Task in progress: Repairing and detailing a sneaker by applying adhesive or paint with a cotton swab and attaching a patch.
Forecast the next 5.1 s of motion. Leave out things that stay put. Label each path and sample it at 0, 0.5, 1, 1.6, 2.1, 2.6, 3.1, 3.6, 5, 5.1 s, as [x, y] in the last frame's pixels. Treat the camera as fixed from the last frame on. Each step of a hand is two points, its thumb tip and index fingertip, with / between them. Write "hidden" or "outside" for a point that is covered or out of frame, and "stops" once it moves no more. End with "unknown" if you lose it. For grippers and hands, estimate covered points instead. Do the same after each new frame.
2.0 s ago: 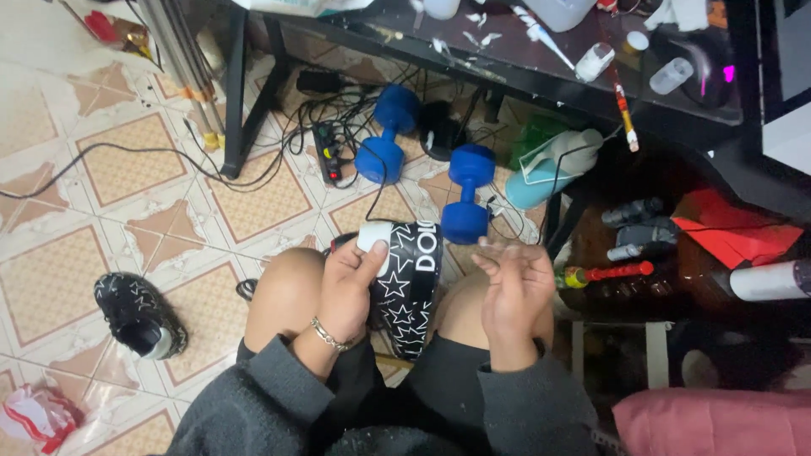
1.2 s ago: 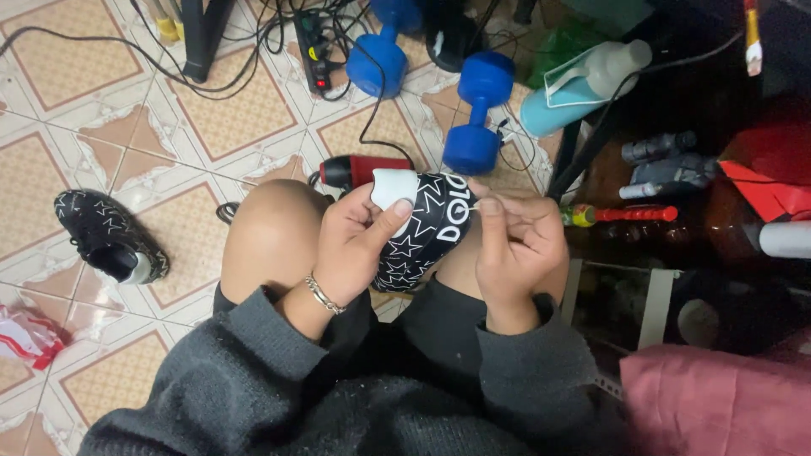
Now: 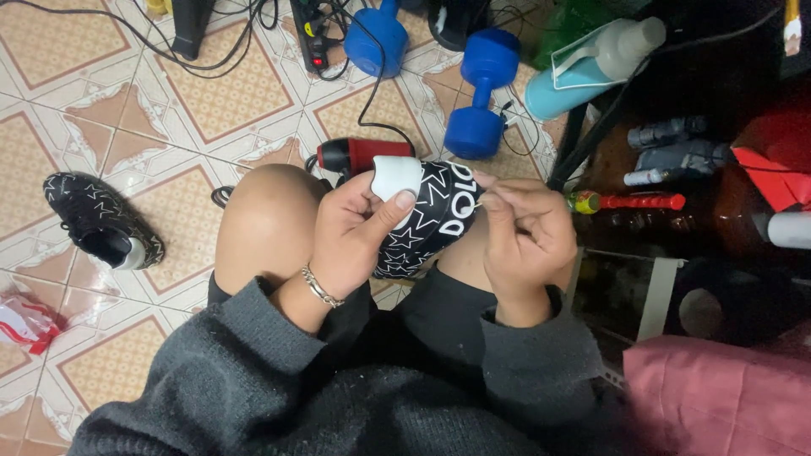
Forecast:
cotton swab: [494, 194] [494, 194] [502, 201] [487, 201] [486, 199] [486, 200] [485, 199] [488, 197] [474, 198] [474, 200]
left hand: [403, 196]/[409, 190] [402, 195]/[408, 189] [403, 193]/[409, 186] [406, 196]/[413, 187] [407, 197]/[413, 187] [407, 198]/[414, 189] [406, 198]/[413, 188] [404, 196]/[411, 187] [394, 169]/[403, 180] [392, 169]/[402, 180]
right hand: [488, 189]/[500, 200] [489, 187]/[501, 194] [523, 187]/[525, 176] [498, 180]/[506, 176] [488, 185]/[495, 189] [487, 186]/[495, 191] [492, 185]/[501, 194] [491, 184]/[502, 195] [489, 189]/[498, 198] [485, 191]/[498, 198]

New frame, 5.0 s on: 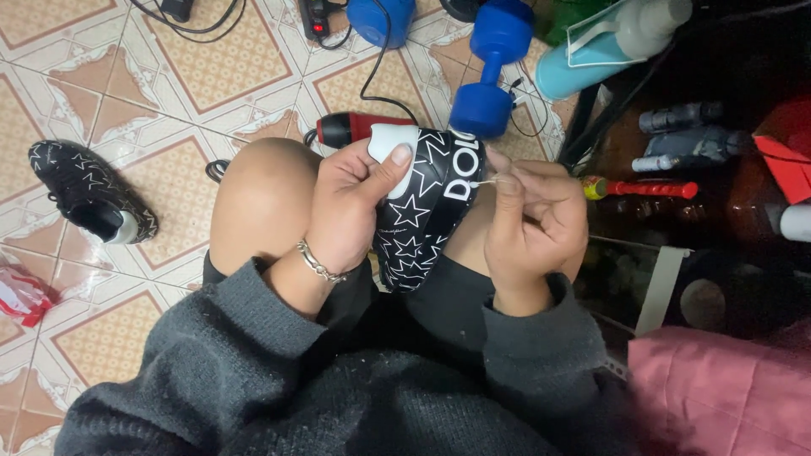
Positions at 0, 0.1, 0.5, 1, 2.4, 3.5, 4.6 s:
cotton swab: [489, 182] [489, 184] [493, 187] [494, 195] stops
left hand: [403, 148]/[412, 160] [402, 148]/[411, 160] [397, 152]/[405, 164] [405, 157]/[412, 163] [398, 161]/[405, 164] [405, 166]/[411, 169] [408, 168]/[415, 166]
right hand: [506, 173]/[515, 183] [501, 175]/[515, 183] [476, 182]/[498, 188] [475, 180]/[505, 209] [478, 186]/[512, 217] [480, 187]/[518, 228] [479, 184]/[510, 232]

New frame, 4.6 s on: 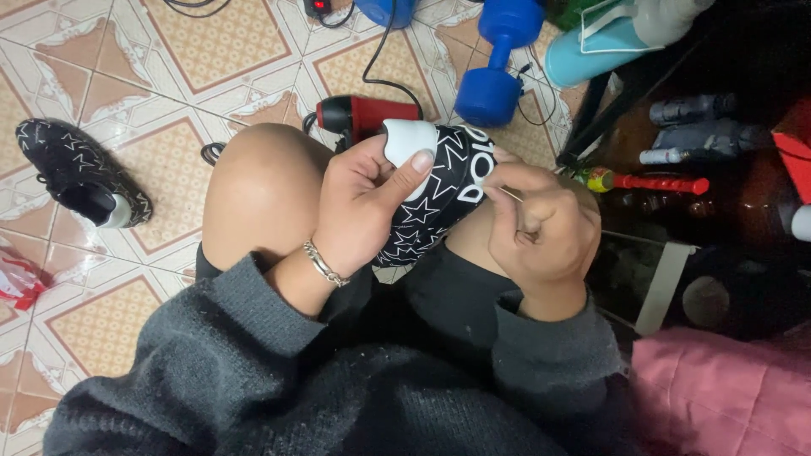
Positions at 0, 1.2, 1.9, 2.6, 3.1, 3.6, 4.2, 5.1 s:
black star-patterned sneaker: [428, 187] [428, 181] [428, 181] [427, 181] [427, 180] [428, 178] [426, 177] [435, 171]
cotton swab: [506, 191] [494, 196] [490, 197] [500, 195] [493, 195] [493, 195] [492, 197] [551, 186]
right hand: [489, 178]/[521, 229] [475, 172]/[503, 232] [474, 174]/[501, 237] [476, 175]/[512, 234] [479, 175]/[508, 233] [475, 172]/[510, 235] [475, 175]/[512, 229] [533, 171]/[593, 205]

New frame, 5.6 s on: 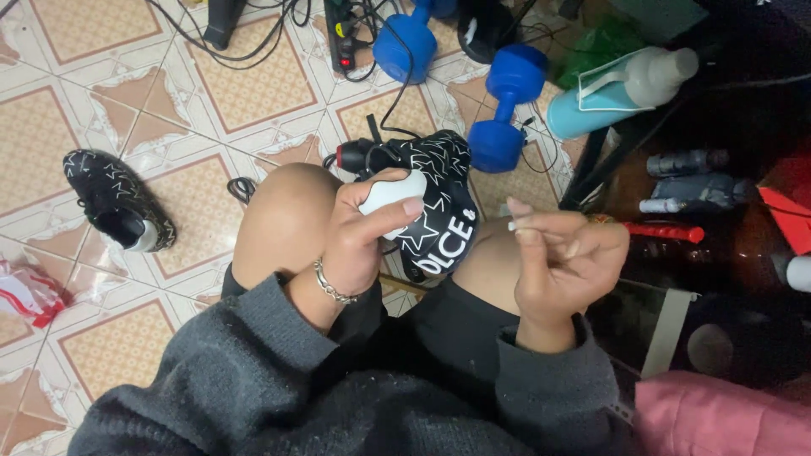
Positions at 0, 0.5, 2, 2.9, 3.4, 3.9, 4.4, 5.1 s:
black star-patterned sneaker: [431, 203] [425, 202] [416, 222] [434, 197] [433, 190] [444, 180] [441, 186] [436, 189]
cotton swab: [532, 229] [518, 237] [542, 212] [544, 201] [543, 217] [492, 239] [472, 233] [466, 241]
left hand: [424, 209]/[408, 221] [419, 216]/[403, 220] [414, 224]/[405, 219] [470, 165]/[416, 174] [448, 175]/[436, 170] [453, 172]/[443, 160] [455, 176]/[451, 164] [451, 173]/[448, 165]
right hand: [524, 221]/[571, 252] [505, 230]/[549, 248] [540, 206]/[551, 188] [536, 199]/[541, 184] [531, 211]/[536, 198] [478, 223]/[481, 228] [461, 219]/[464, 227] [460, 228]/[457, 235]

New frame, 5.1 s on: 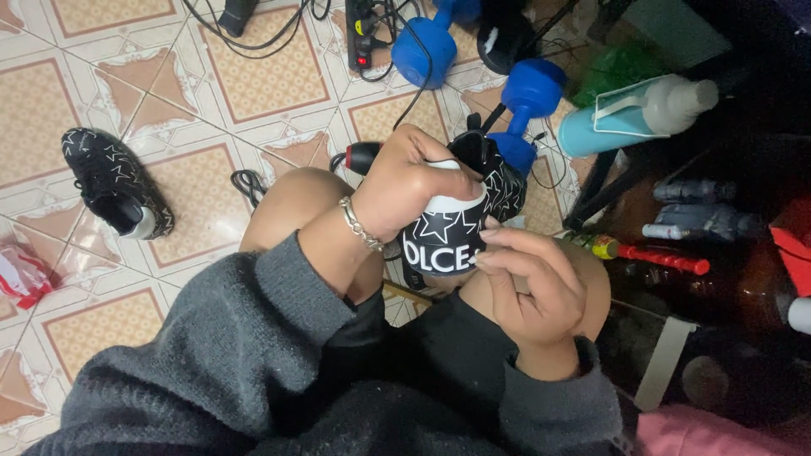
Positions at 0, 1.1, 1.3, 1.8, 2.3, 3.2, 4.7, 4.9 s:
black star-patterned sneaker: [459, 205] [450, 208] [450, 208] [465, 192] [469, 192] [464, 203] stops
cotton swab: [488, 263] [483, 261] [484, 261] [534, 253] [538, 246] [503, 256] [495, 264] [496, 263]
left hand: [476, 191]/[473, 182] [467, 189]/[464, 193] [468, 188]/[463, 194] [473, 174]/[469, 172] [472, 172]/[467, 165] [479, 183]/[475, 176] stops
right hand: [483, 249]/[479, 256] [477, 246]/[467, 256] [482, 244]/[470, 253] [524, 234]/[520, 245] [529, 235]/[529, 237] [502, 239]/[496, 247] [497, 247]/[485, 254] [496, 246]/[485, 252]

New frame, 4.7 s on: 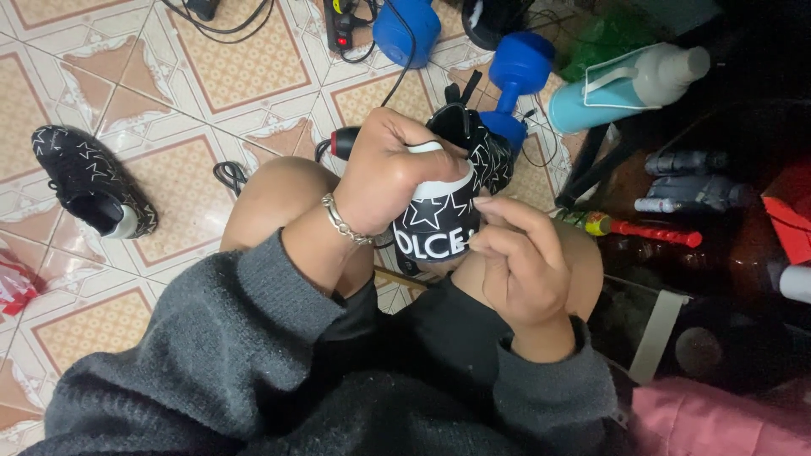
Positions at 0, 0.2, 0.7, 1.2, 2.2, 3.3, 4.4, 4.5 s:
black star-patterned sneaker: [449, 190] [448, 190] [446, 190] [446, 190] [441, 182] [406, 163] [419, 110] [429, 121]
cotton swab: [483, 250] [484, 248] [484, 243] [483, 241] [481, 238] [599, 137] outside outside
small translucent spray bottle: hidden hidden hidden hidden hidden outside [541, 215] [534, 204]
left hand: [465, 168]/[461, 167] [465, 169]/[462, 163] [465, 169]/[462, 168] [462, 171]/[460, 168] [445, 150]/[436, 155] [409, 115]/[397, 118] [398, 56]/[393, 102] [396, 57]/[395, 110]
right hand: [485, 232]/[473, 239] [483, 231]/[472, 238] [484, 225]/[477, 232] [486, 223]/[478, 229] [479, 230]/[478, 234] [664, 145]/[668, 135] [500, 203]/[570, 166] [493, 195]/[550, 167]

